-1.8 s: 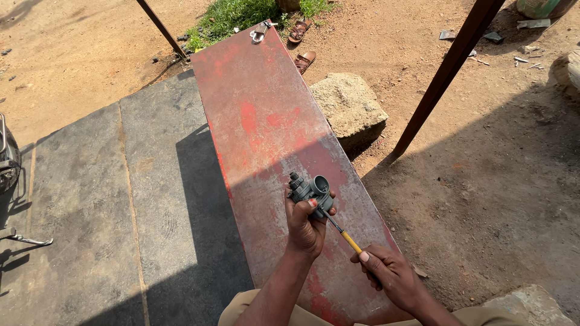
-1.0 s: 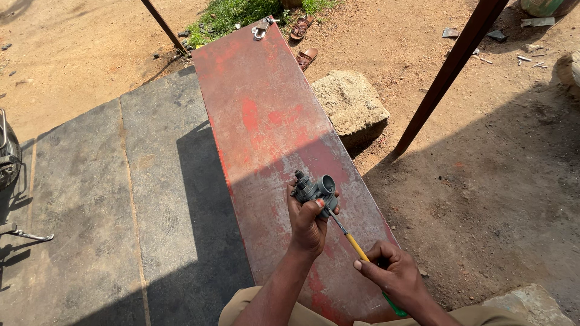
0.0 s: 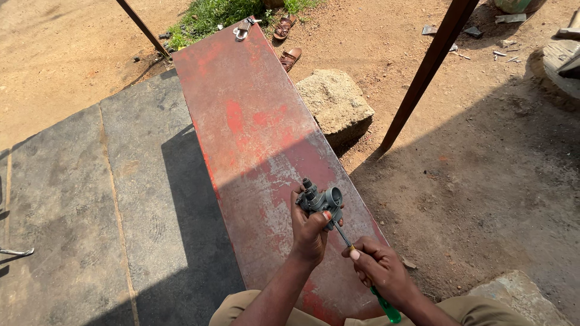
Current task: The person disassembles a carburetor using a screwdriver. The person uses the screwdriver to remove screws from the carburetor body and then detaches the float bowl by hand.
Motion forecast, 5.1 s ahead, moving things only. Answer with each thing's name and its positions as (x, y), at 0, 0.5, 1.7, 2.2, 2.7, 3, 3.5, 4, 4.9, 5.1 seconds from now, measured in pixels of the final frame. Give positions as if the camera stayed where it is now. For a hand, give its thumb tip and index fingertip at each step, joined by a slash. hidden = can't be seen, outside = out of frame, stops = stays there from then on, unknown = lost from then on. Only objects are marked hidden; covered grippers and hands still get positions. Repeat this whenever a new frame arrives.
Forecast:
grey metal carburetor: (322, 202) (327, 204) (341, 220) (340, 220) (344, 219) (339, 212) (296, 187) (294, 185) (297, 188) (300, 189)
green-handled screwdriver with yellow shaft: (362, 265) (365, 268) (383, 251) (389, 252) (385, 250) (386, 259) (371, 254) (352, 241) (345, 247) (343, 246)
left hand: (324, 212)/(314, 187) (333, 217)/(321, 190) (358, 233)/(333, 207) (356, 232)/(333, 207) (357, 233)/(336, 207) (351, 223)/(332, 200) (292, 186)/(296, 180) (287, 184)/(292, 180) (293, 184)/(294, 181) (298, 183)/(300, 182)
right hand: (353, 254)/(349, 260) (350, 254)/(349, 258) (366, 240)/(363, 235) (364, 241)/(363, 237) (366, 242)/(364, 242) (369, 233)/(371, 235) (361, 233)/(355, 226) (356, 240)/(338, 231) (348, 254)/(338, 243) (348, 254)/(337, 244)

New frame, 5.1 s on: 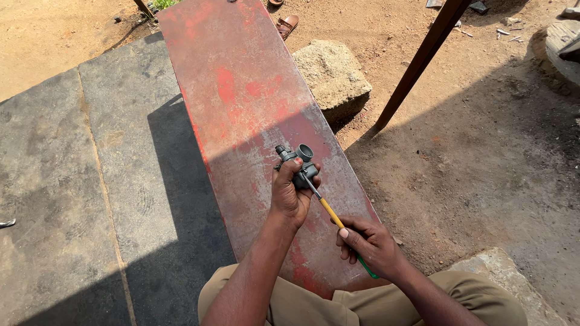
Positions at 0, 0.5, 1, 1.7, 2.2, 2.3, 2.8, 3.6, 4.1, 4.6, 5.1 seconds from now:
green-handled screwdriver with yellow shaft: (340, 225) (342, 225) (343, 225) (344, 225) (343, 224) (343, 224) (345, 226) (345, 227) (346, 224) (349, 224) (350, 232)
left hand: (297, 160)/(298, 159) (301, 162)/(303, 159) (297, 161)/(297, 160) (298, 162)/(295, 158) (297, 161)/(294, 158) (297, 162)/(296, 158) (300, 162)/(286, 158) (301, 162)/(286, 158) (302, 162)/(287, 160) (304, 164)/(289, 160) (312, 168)/(294, 161)
right hand: (344, 232)/(333, 222) (345, 230)/(334, 222) (345, 230)/(335, 222) (345, 229)/(336, 219) (345, 229)/(336, 220) (345, 230)/(335, 219) (346, 229)/(337, 219) (347, 229)/(337, 223) (346, 229)/(342, 221) (345, 229)/(346, 226) (347, 224)/(338, 234)

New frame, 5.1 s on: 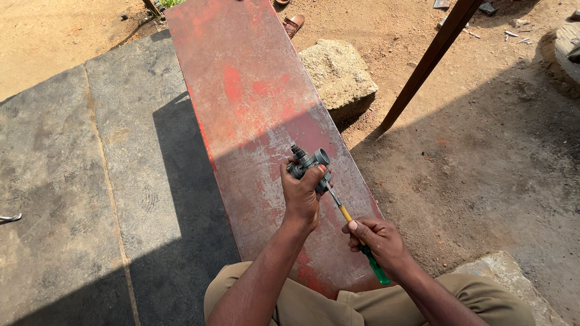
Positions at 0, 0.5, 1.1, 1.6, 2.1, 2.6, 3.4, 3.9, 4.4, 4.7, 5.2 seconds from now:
grey metal carburetor: (310, 167) (316, 170) (319, 171) (323, 173) (327, 175) (338, 182) (342, 189) (344, 189) stops
green-handled screwdriver with yellow shaft: (356, 231) (360, 234) (363, 232) (366, 239) (367, 240) (389, 225) (382, 228) (386, 225) (390, 222) (387, 229) (386, 227)
left hand: (320, 167)/(302, 159) (326, 171)/(307, 160) (329, 174)/(310, 160) (336, 178)/(315, 163) (342, 182)/(320, 165) (355, 193)/(334, 175) (359, 198)/(334, 179) (361, 200)/(337, 179) stops
right hand: (354, 224)/(344, 233) (355, 221)/(344, 230) (355, 222)/(348, 227) (353, 227)/(354, 229) (355, 225)/(357, 224) (365, 215)/(361, 207) (366, 210)/(361, 210) (367, 212)/(363, 209) (368, 212)/(364, 210) stops

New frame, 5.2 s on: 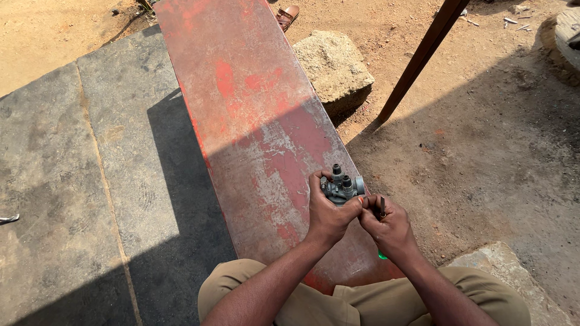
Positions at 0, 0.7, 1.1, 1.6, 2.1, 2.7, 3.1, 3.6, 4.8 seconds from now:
grey metal carburetor: (342, 187) (303, 166) (302, 165) (296, 162) (296, 161) (296, 163) (297, 161) (309, 165) (340, 184)
green-handled screwdriver with yellow shaft: (382, 222) (393, 208) (358, 216) (347, 220) (349, 217) (353, 216) (354, 218) (360, 225) (384, 220)
left hand: (357, 199)/(334, 176) (309, 163)/(298, 159) (302, 158)/(302, 158) (294, 155)/(296, 155) (298, 156)/(298, 156) (300, 158)/(287, 155) (304, 159)/(288, 156) (319, 167)/(300, 157) (359, 193)/(333, 172)
right hand: (363, 210)/(360, 209) (383, 191)/(373, 184) (361, 213)/(346, 203) (350, 225)/(338, 216) (350, 223)/(344, 211) (352, 222)/(349, 208) (352, 222)/(351, 213) (351, 220)/(347, 220) (362, 206)/(362, 199)

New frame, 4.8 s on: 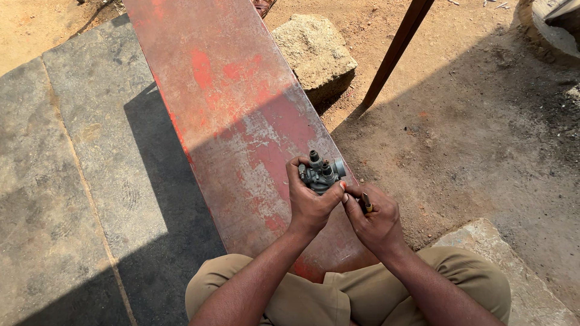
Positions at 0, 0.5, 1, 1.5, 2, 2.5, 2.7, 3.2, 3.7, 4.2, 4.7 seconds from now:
right hand: (346, 196)/(345, 188) (348, 198)/(346, 197) (349, 199)/(347, 197) (347, 198)/(344, 191) (347, 197)/(343, 194) (349, 200)/(344, 196) (348, 193)/(344, 201) (347, 192)/(344, 198) (348, 192)/(342, 198) (348, 192)/(343, 201) (344, 195)/(343, 193)

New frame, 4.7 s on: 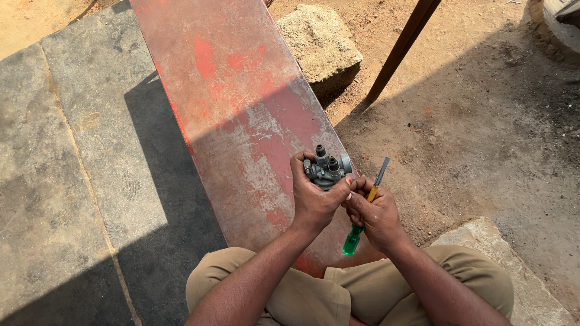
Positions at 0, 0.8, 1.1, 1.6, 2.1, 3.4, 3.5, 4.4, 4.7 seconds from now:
grey metal carburetor: (327, 169) (322, 167) (319, 164) (340, 173) (346, 178) (287, 148) stops
green-handled screwdriver with yellow shaft: (368, 205) (365, 204) (370, 200) (364, 205) (361, 206) (348, 198) stops
left hand: (346, 179)/(319, 157) (342, 176)/(315, 156) (339, 172)/(311, 156) (356, 184)/(329, 158) (355, 195)/(337, 161) (305, 148)/(277, 139) stops
right hand: (348, 192)/(347, 190) (347, 191)/(345, 191) (351, 186)/(354, 185) (362, 181)/(351, 179) (359, 183)/(351, 182) (336, 189)/(334, 184) stops

